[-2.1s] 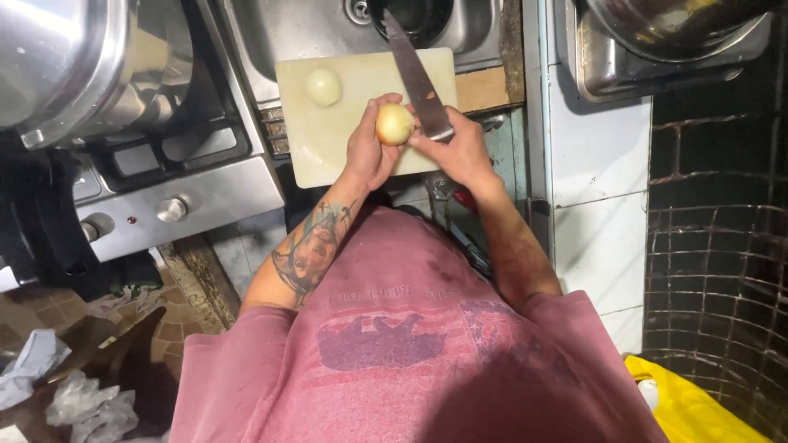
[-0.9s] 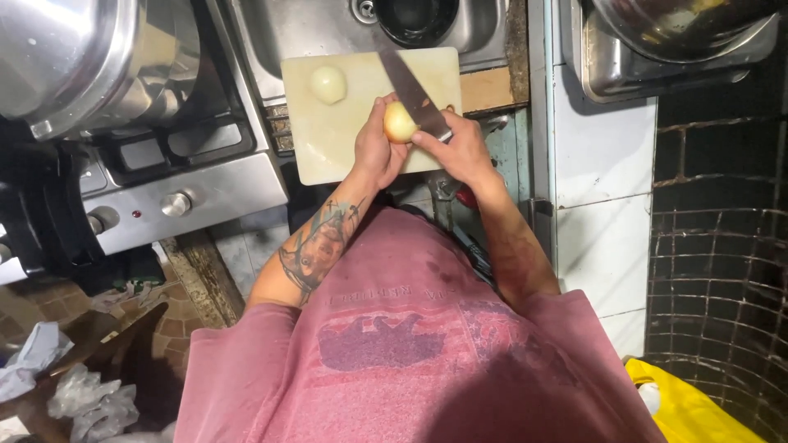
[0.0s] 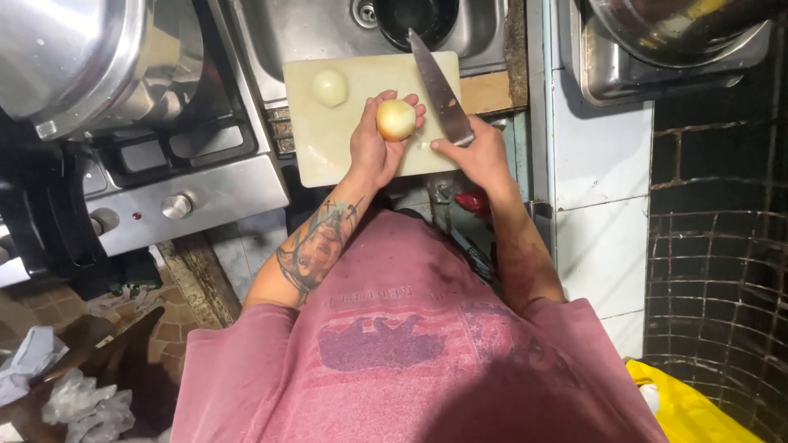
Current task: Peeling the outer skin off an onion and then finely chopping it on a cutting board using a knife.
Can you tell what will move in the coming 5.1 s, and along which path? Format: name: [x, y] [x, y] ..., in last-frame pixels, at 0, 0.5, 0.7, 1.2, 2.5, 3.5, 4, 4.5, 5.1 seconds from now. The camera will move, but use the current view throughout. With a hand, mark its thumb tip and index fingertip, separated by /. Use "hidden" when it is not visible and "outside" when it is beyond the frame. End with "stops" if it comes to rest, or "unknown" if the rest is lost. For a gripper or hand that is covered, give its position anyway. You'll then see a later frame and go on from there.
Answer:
chef's knife: [443, 98] [426, 96] [425, 96] [429, 96] [426, 94] [438, 104] [445, 89] [429, 92] [431, 89]
onion half: [395, 119] [404, 123] [404, 123] [408, 122] [404, 120] [395, 115] [397, 126] [407, 131] [409, 127]
right hand: [431, 145]/[450, 135] [409, 140]/[431, 134] [408, 139]/[431, 136] [413, 140]/[433, 133] [412, 131]/[426, 130] [425, 139]/[431, 141] [422, 141]/[442, 129] [412, 142]/[429, 134] [412, 135]/[426, 134]

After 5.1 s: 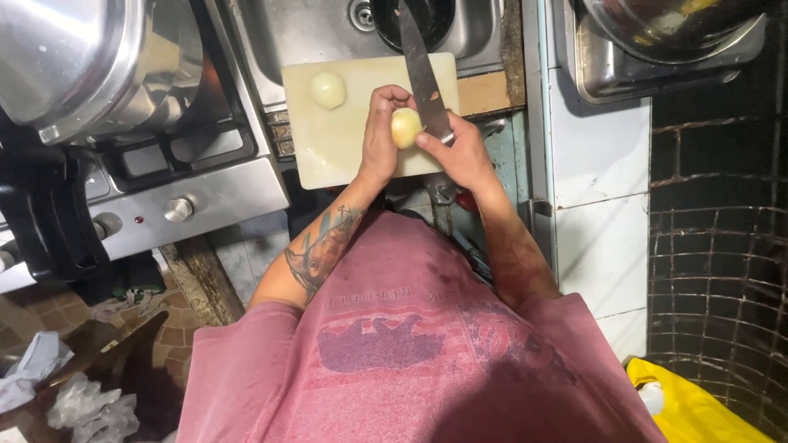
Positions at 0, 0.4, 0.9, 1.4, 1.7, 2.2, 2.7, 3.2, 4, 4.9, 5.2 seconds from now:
chef's knife: [426, 89] [438, 91] [418, 91] [433, 94] [428, 91] [446, 85] [447, 87] [433, 90] stops
onion half: [405, 127] [401, 123] [398, 120] [387, 121] [389, 129] [384, 127] [403, 118] stops
left hand: [377, 102]/[404, 94] [374, 97]/[399, 88] [372, 96]/[393, 88] [361, 93]/[382, 90] [355, 97]/[384, 96] [351, 97]/[383, 92] [388, 110]/[405, 80] [387, 94]/[392, 82] stops
right hand: [408, 134]/[422, 134] [431, 130]/[437, 141] [408, 131]/[416, 128] [424, 130]/[442, 131] [442, 111]/[447, 133] [418, 134]/[446, 123] [412, 138]/[427, 116] [414, 134]/[421, 108] [417, 130]/[419, 133] stops

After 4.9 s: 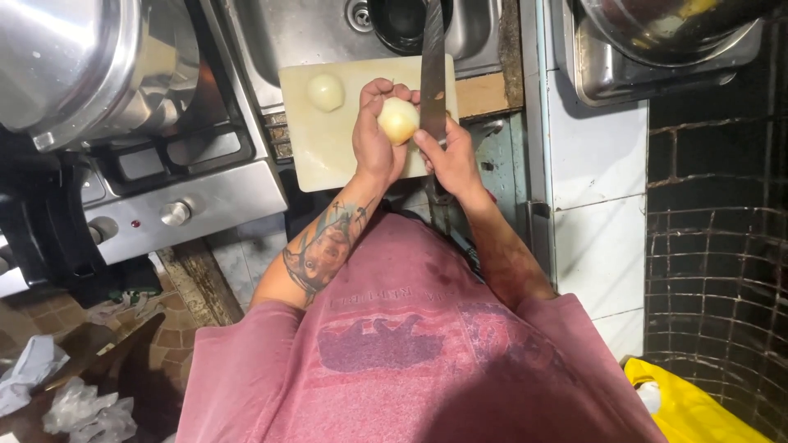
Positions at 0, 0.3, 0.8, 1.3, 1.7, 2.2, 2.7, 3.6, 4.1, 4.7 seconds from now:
chef's knife: [432, 91] [428, 92] [436, 94] [425, 100] [440, 99] [490, 99] [499, 201] [558, 262] [541, 260] [541, 260]
onion half: [398, 119] [396, 119] [394, 120] [395, 122] [355, 132] [331, 137] [337, 141] stops
left hand: [382, 100]/[388, 89] [381, 99]/[387, 88] [378, 97]/[384, 85] [378, 99]/[386, 89] [345, 114]/[334, 101] [338, 126]/[328, 111] [440, 146]/[447, 137] [421, 211]/[420, 211] [470, 152]/[466, 133] [459, 190]/[450, 190]
right hand: [416, 132]/[419, 130] [419, 128]/[417, 131] [422, 132]/[428, 139] [416, 140]/[416, 147] [437, 130]/[445, 146] [461, 134]/[477, 132] [481, 230]/[494, 232] [545, 295]/[578, 299] [548, 301]/[569, 280] [426, 389]/[432, 379]

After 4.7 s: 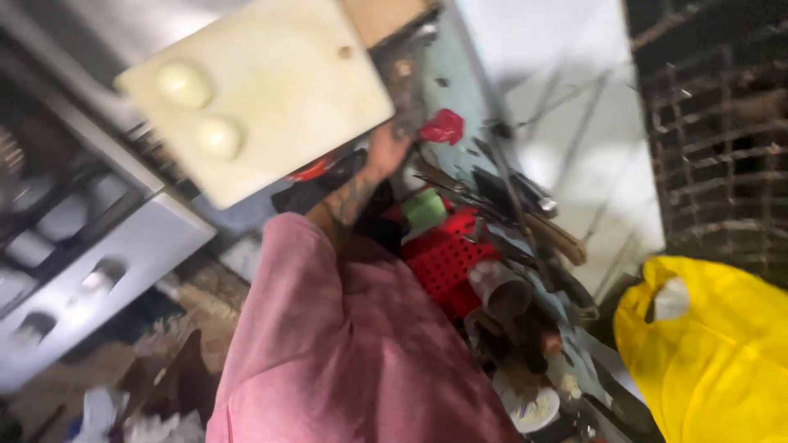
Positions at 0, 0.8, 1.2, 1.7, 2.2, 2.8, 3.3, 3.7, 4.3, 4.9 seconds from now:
chef's knife: [520, 185] [520, 185] [484, 191] [516, 180] [722, 161] [549, 104] [380, 140] [378, 150] [339, 115] [335, 134]
onion half: [185, 84] [185, 84] [185, 84] [216, 99] [297, 144] [297, 144] [311, 128] [308, 128] [304, 123] [300, 120]
left hand: [413, 134]/[405, 135] [232, 314]/[251, 307] [216, 297]/[212, 273] [220, 105]/[218, 75] [215, 38]/[196, 16] [136, 34]/outside [315, 144]/[313, 114] [310, 140]/[309, 117] [310, 132]/[303, 110] [306, 131]/[299, 110]
right hand: [441, 348]/[446, 335] [403, 303]/[403, 298] [464, 234]/[470, 216] [542, 212]/[540, 198] [765, 292]/[732, 282] [490, 187]/[488, 178] [392, 172]/[393, 187] [389, 178]/[394, 199] [347, 141]/[348, 157] [341, 160]/[345, 167]

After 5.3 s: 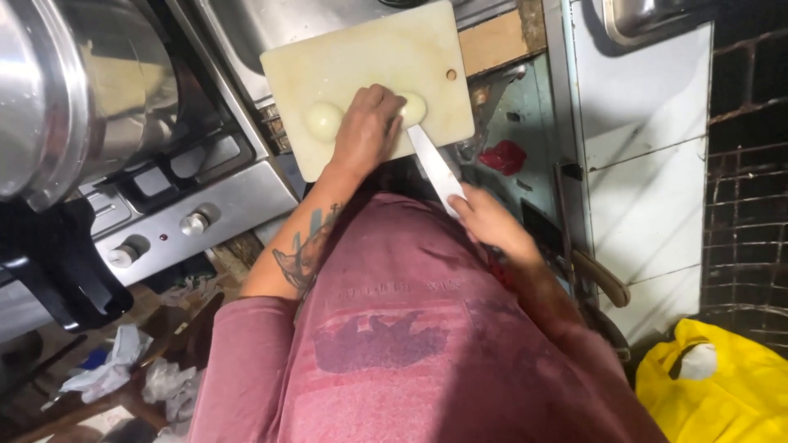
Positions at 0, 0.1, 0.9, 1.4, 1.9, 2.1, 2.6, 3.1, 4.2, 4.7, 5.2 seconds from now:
chef's knife: [437, 172] [467, 190] [442, 129] [452, 131] [443, 133] [442, 136] [441, 130] [435, 135] [425, 139] stops
onion half: [410, 110] [410, 111] [389, 115] [390, 114] [390, 117] [390, 118] [388, 116] stops
left hand: [397, 120]/[403, 105] [403, 129]/[405, 99] [384, 131]/[397, 93] stops
right hand: [454, 199]/[457, 213] [486, 213]/[490, 220] [486, 144]/[499, 159] [491, 162]/[500, 150] [489, 154]/[489, 153] [495, 157]/[493, 159] [481, 158]/[492, 155] [487, 154]/[492, 162] [479, 158]/[472, 156] [484, 157]/[485, 159] [482, 162]/[481, 162]

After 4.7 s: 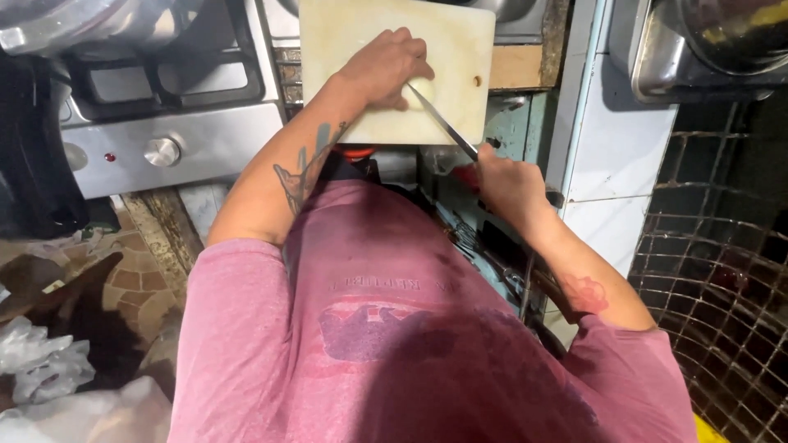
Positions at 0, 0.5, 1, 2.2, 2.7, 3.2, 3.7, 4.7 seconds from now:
chef's knife: [449, 129] [449, 130] [447, 131] [449, 103] [442, 94] [444, 106] [438, 101] [431, 99]
right hand: [495, 162]/[495, 164] [493, 165]/[491, 165] [495, 169]/[493, 163] [475, 150]/[473, 148] [475, 147]/[468, 137] [472, 146]/[469, 143] [467, 141]/[464, 137] [460, 139]/[456, 129]

